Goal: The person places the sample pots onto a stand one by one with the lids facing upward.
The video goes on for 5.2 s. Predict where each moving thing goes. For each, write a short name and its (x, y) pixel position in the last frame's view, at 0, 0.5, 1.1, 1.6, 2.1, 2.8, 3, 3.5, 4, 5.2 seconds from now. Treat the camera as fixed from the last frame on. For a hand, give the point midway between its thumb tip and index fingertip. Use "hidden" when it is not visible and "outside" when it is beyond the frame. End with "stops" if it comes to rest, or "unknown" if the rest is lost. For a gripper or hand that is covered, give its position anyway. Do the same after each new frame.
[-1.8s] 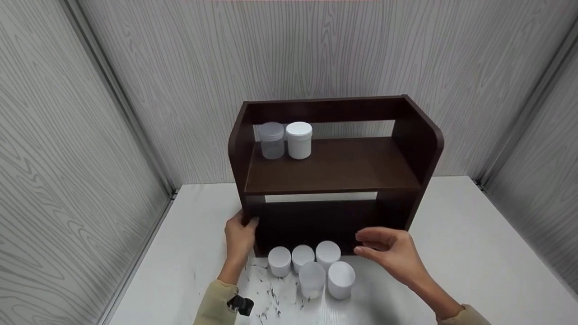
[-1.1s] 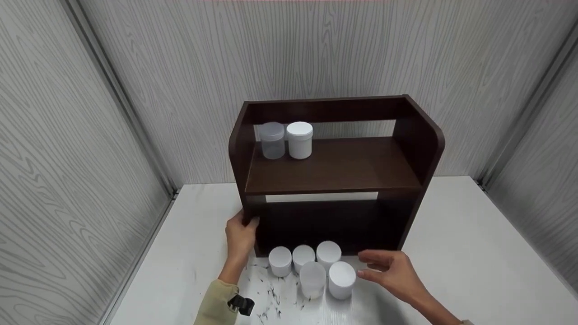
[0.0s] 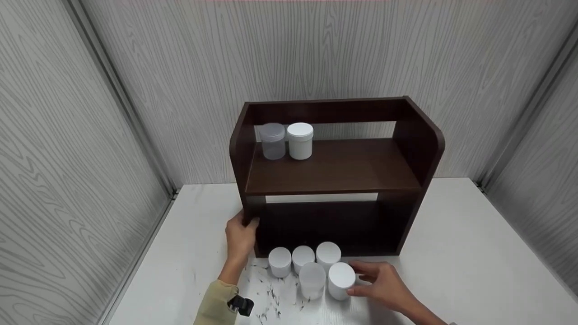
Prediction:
white plastic sample pot with lid: (341, 281) (342, 280) (342, 281) (342, 281) (343, 281) (343, 282) (343, 281) (346, 278) (350, 272) (353, 246)
right hand: (343, 271) (340, 272) (341, 272) (340, 272) (341, 272) (341, 272) (341, 272) (342, 269) (347, 262) (351, 236)

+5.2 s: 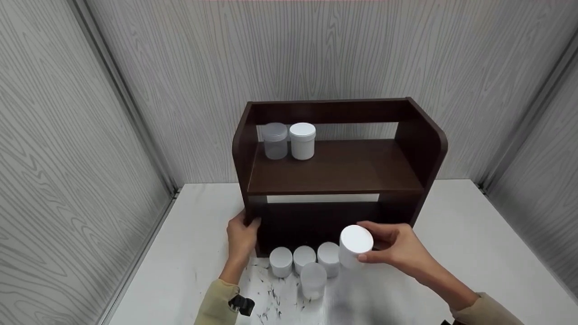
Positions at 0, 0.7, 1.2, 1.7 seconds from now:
white plastic sample pot with lid: (355, 246) (353, 226) (351, 206) (348, 182)
right hand: (353, 236) (351, 215) (349, 195) (346, 170)

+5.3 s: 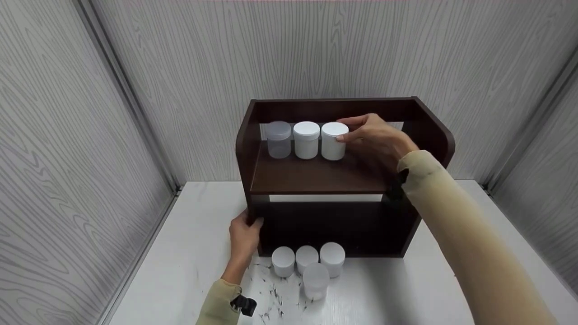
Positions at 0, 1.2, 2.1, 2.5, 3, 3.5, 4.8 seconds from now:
right hand: (331, 129) (347, 119) (369, 197) (370, 232) (368, 254) (365, 267) (353, 264)

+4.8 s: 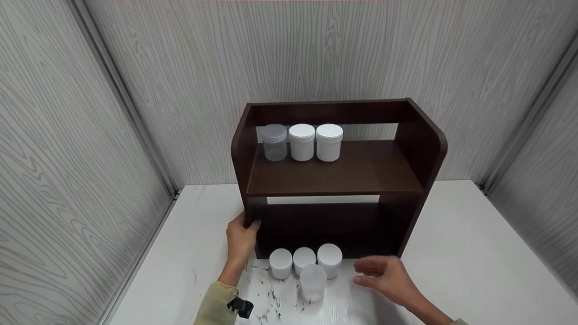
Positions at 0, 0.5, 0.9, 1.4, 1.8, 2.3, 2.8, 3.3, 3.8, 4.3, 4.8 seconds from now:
right hand: (350, 265) (344, 260) (340, 256) (337, 251) (333, 249) (329, 247) (328, 248) (331, 251) stops

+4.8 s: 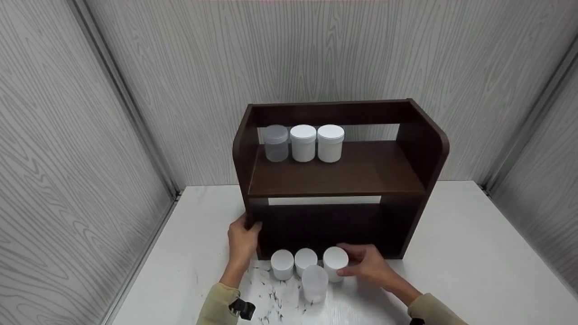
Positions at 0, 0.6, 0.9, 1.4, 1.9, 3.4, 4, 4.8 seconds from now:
white plastic sample pot with lid: (335, 264) (337, 263) (338, 262) (341, 261) (342, 259) (337, 247) (332, 238) (316, 214)
right hand: (334, 253) (335, 252) (336, 252) (339, 250) (340, 248) (335, 235) (330, 225) (314, 201)

